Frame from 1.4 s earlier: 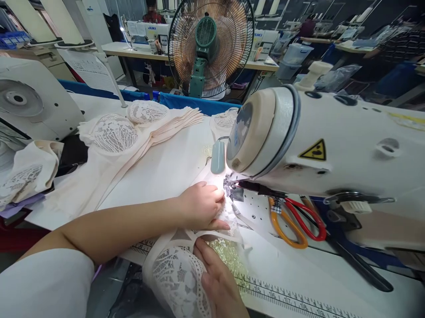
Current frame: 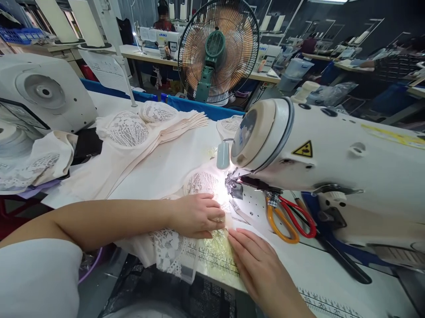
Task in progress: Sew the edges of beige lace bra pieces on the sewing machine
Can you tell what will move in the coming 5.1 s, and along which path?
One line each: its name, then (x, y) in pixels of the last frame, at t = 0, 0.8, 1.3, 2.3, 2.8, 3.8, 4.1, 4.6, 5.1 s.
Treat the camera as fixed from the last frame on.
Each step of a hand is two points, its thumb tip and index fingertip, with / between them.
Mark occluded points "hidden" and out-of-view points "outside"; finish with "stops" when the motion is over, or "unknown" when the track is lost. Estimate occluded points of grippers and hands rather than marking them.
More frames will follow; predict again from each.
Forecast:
beige lace bra piece: (189, 216) (190, 195) (192, 186) (196, 186) (204, 196) (210, 188) (207, 182) (209, 171) (210, 165)
left hand: (212, 237)/(223, 229) (218, 200)/(221, 204) (217, 188)/(223, 190) (225, 184)/(208, 182) (207, 196)/(210, 195) (211, 195)/(210, 188) (203, 216)/(210, 177) (205, 196)/(213, 165) (204, 183)/(216, 155)
right hand: (237, 254)/(224, 235) (228, 221)/(222, 211) (224, 218)/(219, 209) (200, 238)/(198, 216) (224, 220)/(224, 230) (236, 222)/(226, 218) (238, 229)/(224, 211) (237, 222)/(226, 195) (246, 241)/(225, 214)

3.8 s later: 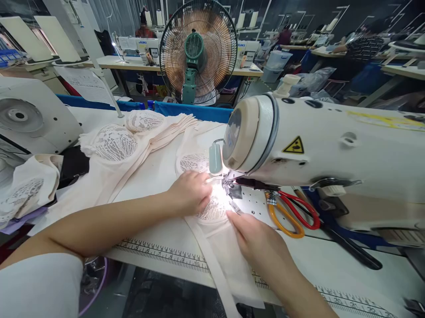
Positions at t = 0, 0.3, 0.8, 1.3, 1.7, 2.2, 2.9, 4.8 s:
beige lace bra piece: (207, 193) (204, 186) (204, 175) (205, 169) (205, 163) (201, 158) (203, 144) (143, 189)
stack of beige lace bra pieces: (121, 148) (121, 148) (121, 148) (121, 148) (121, 148) (121, 148) (121, 148) (106, 207)
left hand: (209, 201)/(207, 193) (203, 224)/(206, 181) (203, 202)/(208, 168) (201, 188)/(210, 157) (208, 177)/(212, 168) (217, 238)/(221, 224) (216, 201)/(219, 201) (143, 216)/(150, 206)
right hand: (238, 225)/(228, 222) (242, 233)/(225, 215) (239, 225)/(225, 198) (251, 244)/(226, 218) (259, 257)/(229, 236) (250, 242)/(227, 224) (249, 232)/(226, 200) (202, 207)/(203, 187)

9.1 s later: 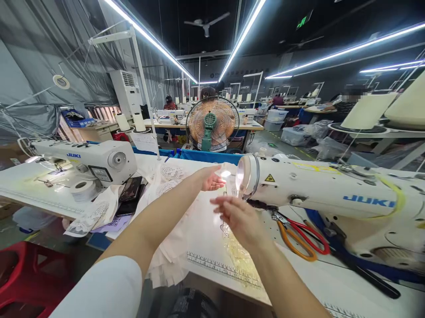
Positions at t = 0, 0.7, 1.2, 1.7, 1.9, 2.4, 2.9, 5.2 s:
stack of beige lace bra pieces: (169, 199) (169, 199) (170, 215) (165, 216) (165, 203) (165, 203) (161, 212) (157, 216)
small grey sewing lamp: (227, 180) (234, 168) (234, 171) (234, 171) (238, 173) (234, 185) stops
right hand: (220, 200)/(216, 199) (237, 273)/(231, 277) (249, 275)/(241, 277) (245, 274)/(238, 280) (241, 271)/(235, 276) (246, 274)/(239, 280) (247, 276)/(240, 281) unknown

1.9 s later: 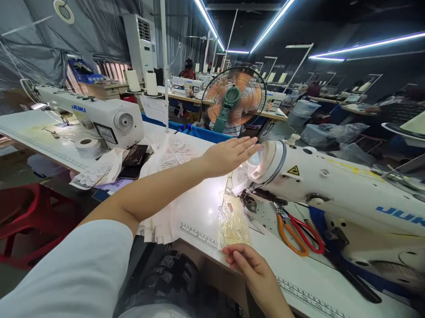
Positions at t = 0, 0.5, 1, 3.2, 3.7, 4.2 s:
stack of beige lace bra pieces: (166, 172) (166, 172) (162, 182) (158, 185) stops
small grey sewing lamp: (254, 157) (245, 170) stops
left hand: (237, 163)/(253, 152) (235, 177)/(241, 168) (164, 149)/(160, 152) (220, 310)/outside (209, 277)/(218, 287) (224, 223)/(223, 229)

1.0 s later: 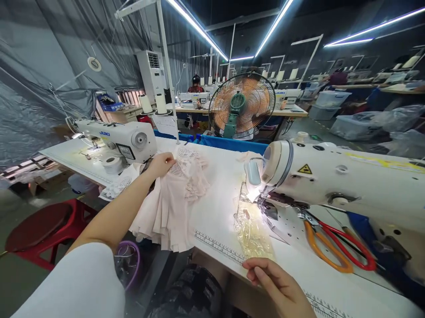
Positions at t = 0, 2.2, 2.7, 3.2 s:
left hand: (174, 159)/(172, 163) outside (225, 285)/(235, 298) (236, 229)/(238, 236)

